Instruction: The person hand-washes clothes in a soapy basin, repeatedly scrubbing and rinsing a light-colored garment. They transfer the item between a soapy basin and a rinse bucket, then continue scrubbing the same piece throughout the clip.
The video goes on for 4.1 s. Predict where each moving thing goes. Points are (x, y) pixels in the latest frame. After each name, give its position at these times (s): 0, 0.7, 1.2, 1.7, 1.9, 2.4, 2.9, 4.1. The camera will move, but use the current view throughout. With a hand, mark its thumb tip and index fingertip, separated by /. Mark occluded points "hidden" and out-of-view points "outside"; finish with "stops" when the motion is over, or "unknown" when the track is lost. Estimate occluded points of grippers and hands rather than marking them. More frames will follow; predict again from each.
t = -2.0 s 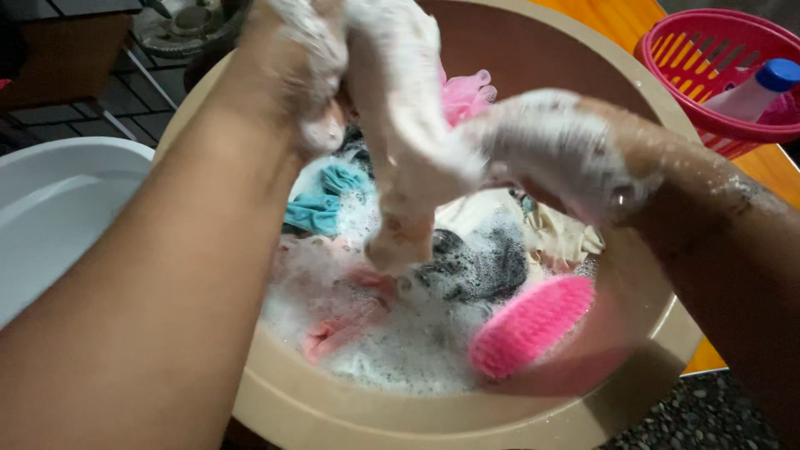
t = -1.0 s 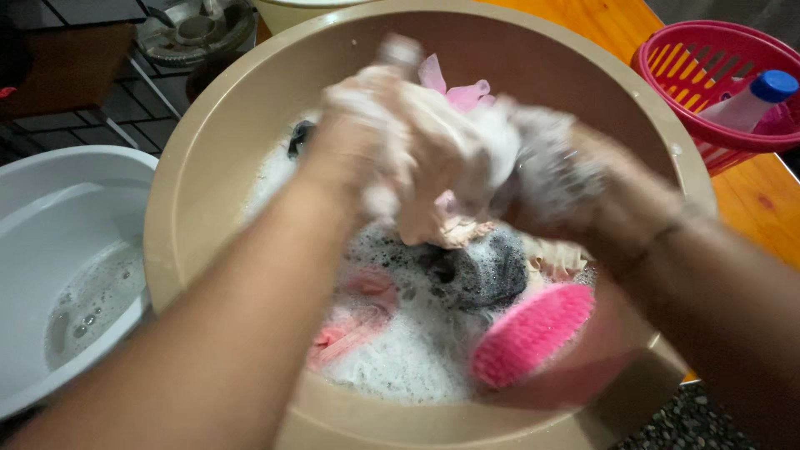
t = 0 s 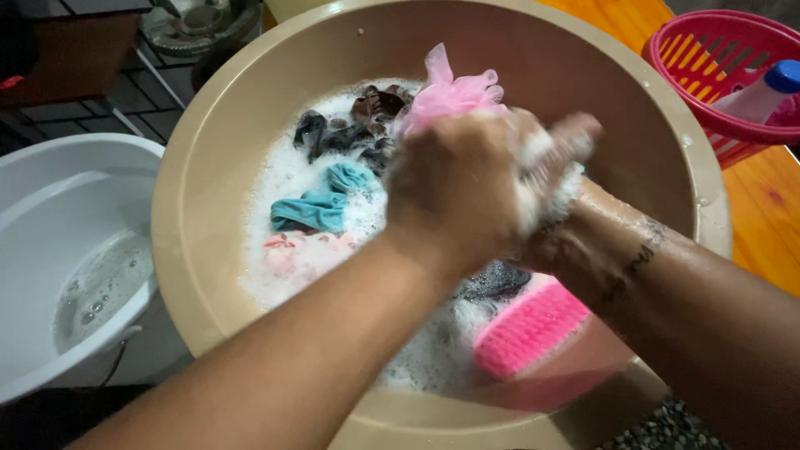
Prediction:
cream-colored underwear: (531, 169) (392, 213) (423, 238) (466, 168) (445, 167) (422, 154) (423, 154) (429, 158)
left hand: (552, 136)/(514, 157) (402, 153)/(420, 151) (532, 220)/(584, 64) (523, 178)/(506, 129) (464, 193)/(464, 110) (337, 113)/(375, 111) (380, 85)/(402, 95) (174, 74)/(321, 84)
right hand: (482, 107)/(441, 137) (687, 0)/(507, 63) (474, 144)/(454, 158) (439, 182)/(438, 179) (465, 163)/(457, 164) (661, 52)/(512, 85) (506, 97)/(479, 131) (647, 53)/(505, 110)

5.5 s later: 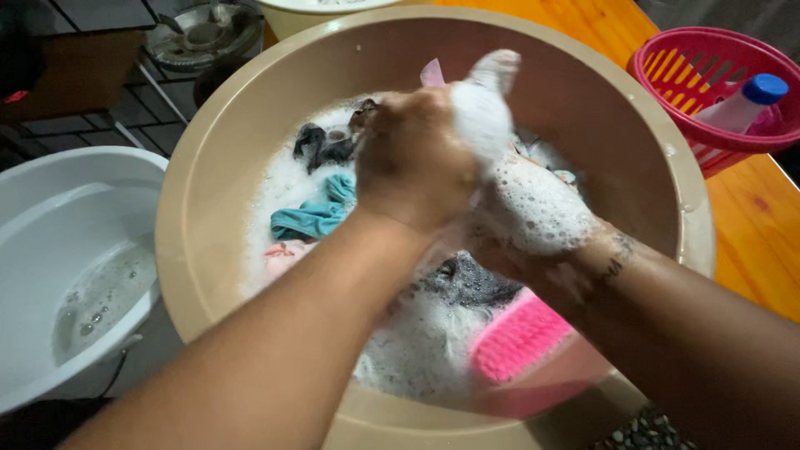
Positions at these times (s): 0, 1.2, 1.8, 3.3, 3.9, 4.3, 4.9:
cream-colored underwear: (475, 138) (407, 209) (398, 199) (453, 156) (408, 245) (408, 245) (422, 243)
left hand: (540, 154)/(529, 151) (155, 122)/(312, 112) (121, 138)/(250, 85) (476, 143)/(451, 139) (229, 87)/(335, 110) (161, 77)/(332, 60) (395, 226)/(398, 228)
right hand: (515, 108)/(436, 144) (628, 89)/(489, 100) (687, 86)/(559, 59) (480, 135)/(462, 134) (663, 39)/(525, 93) (667, 67)/(540, 48) (458, 260)/(473, 240)

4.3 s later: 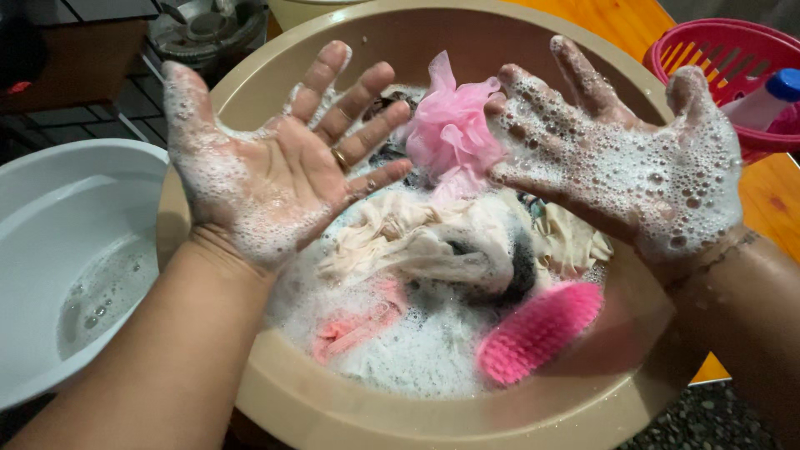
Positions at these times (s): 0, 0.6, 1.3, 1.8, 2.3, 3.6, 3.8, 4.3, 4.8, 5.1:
cream-colored underwear: (419, 240) (432, 239) (407, 155) (451, 154) (426, 189) (441, 208) (421, 226) stops
left hand: (171, 66)/(345, 51) (404, 222)/(406, 224) (351, 19)/(392, 37) (496, 86)/(467, 90) (404, 103)/(399, 108) (407, 132)/(399, 133) (209, 59)/(330, 71) (192, 37)/(359, 59) (548, 238)/(545, 228) (497, 216)/(495, 208)
right hand: (689, 60)/(558, 39) (467, 256)/(482, 237) (477, 129)/(442, 123) (450, 176)/(433, 153) (472, 146)/(452, 137) (498, 147)/(487, 151) (659, 31)/(513, 79) (674, 57)/(541, 42) (554, 77)/(473, 107) (523, 128)/(465, 142)

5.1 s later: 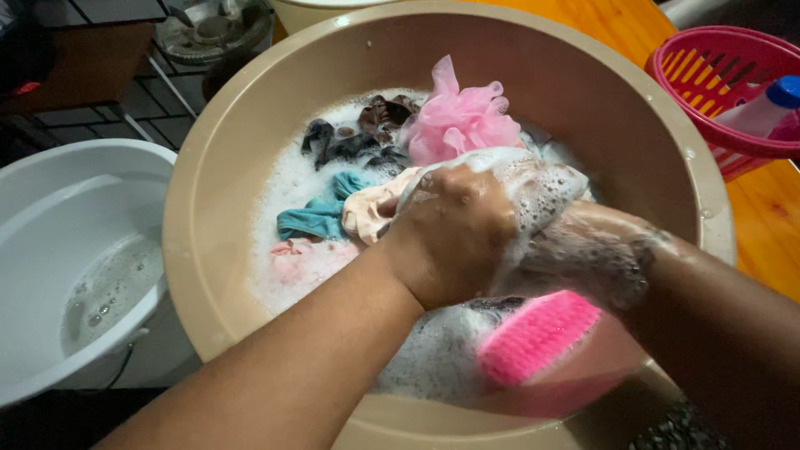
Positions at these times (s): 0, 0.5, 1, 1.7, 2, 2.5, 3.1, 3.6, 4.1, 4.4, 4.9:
left hand: (499, 226)/(498, 217) (436, 188)/(421, 171) (497, 184)/(494, 163) (464, 188)/(472, 167) (402, 100)/(434, 81) (351, 159)/(359, 160) (287, 62)/(384, 108) (412, 111)/(405, 55) (474, 235)/(521, 142) (353, 134)/(352, 62) (335, 117)/(362, 157)
right hand: (527, 139)/(469, 152) (453, 209)/(427, 151) (383, 294)/(380, 202) (422, 224)/(429, 180) (508, 120)/(514, 142) (528, 150)/(513, 127) (661, 50)/(527, 64) (678, 72)/(550, 45) (606, 59)/(482, 55) (684, 36)/(510, 35) (697, 32)/(540, 49)

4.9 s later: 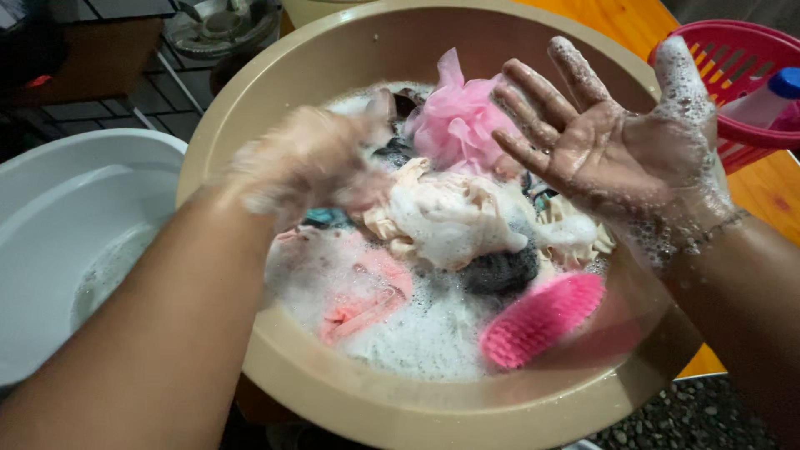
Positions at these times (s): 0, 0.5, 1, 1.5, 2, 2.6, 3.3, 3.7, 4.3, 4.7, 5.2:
cream-colored underwear: (444, 215) (444, 215) (437, 218) (458, 181) (466, 163) (527, 153) (407, 113) (446, 184) (564, 118) (532, 135) (431, 149)
left hand: (344, 103)/(368, 146) (219, 41)/(358, 56) (375, 201)/(359, 190) (420, 114)/(429, 128) (460, 85)/(462, 100) (539, 125)/(529, 117) outside (368, 170)/(384, 137) (513, 115)/(512, 98) (502, 100)/(489, 117) outside/(357, 40)
right hand: (701, 17)/(546, 37) (697, 65)/(566, 39) (618, 70)/(515, 101) (496, 161)/(465, 141) (469, 183)/(459, 175) (468, 196)/(453, 201) (489, 171)/(472, 135) (495, 97)/(493, 119) (485, 176)/(465, 167) (514, 177)/(498, 168) (503, 149)/(474, 142)

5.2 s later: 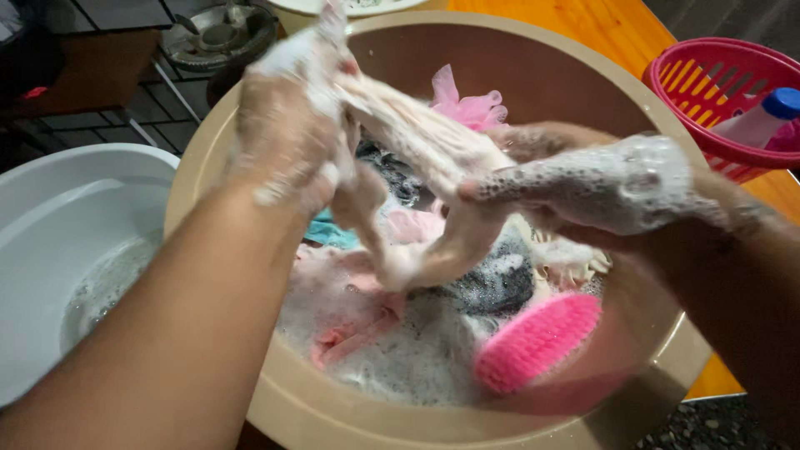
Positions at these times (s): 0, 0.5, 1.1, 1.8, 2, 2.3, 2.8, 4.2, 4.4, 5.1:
cream-colored underwear: (422, 169) (418, 236) (425, 243) (414, 214) (452, 193) (423, 200) (424, 181) (396, 184) (370, 157) (413, 202)
left hand: (329, 19)/(348, 64) (155, 27)/(313, 31) (380, 223)/(372, 223) (381, 127)/(369, 135) (451, 218)/(456, 196) (417, 130)/(414, 138) (393, 99)/(412, 109) (266, 26)/(289, 66) (190, 19)/(226, 48) (181, 81)/(330, 53)
right hand: (493, 169)/(466, 162) (743, 20)/(574, 10) (477, 173)/(456, 178) (475, 147)/(462, 158) (487, 145)/(465, 121) (486, 165)/(476, 157) (507, 120)/(471, 134) (497, 178)/(487, 188) (552, 184)/(535, 164) (622, 85)/(483, 100)

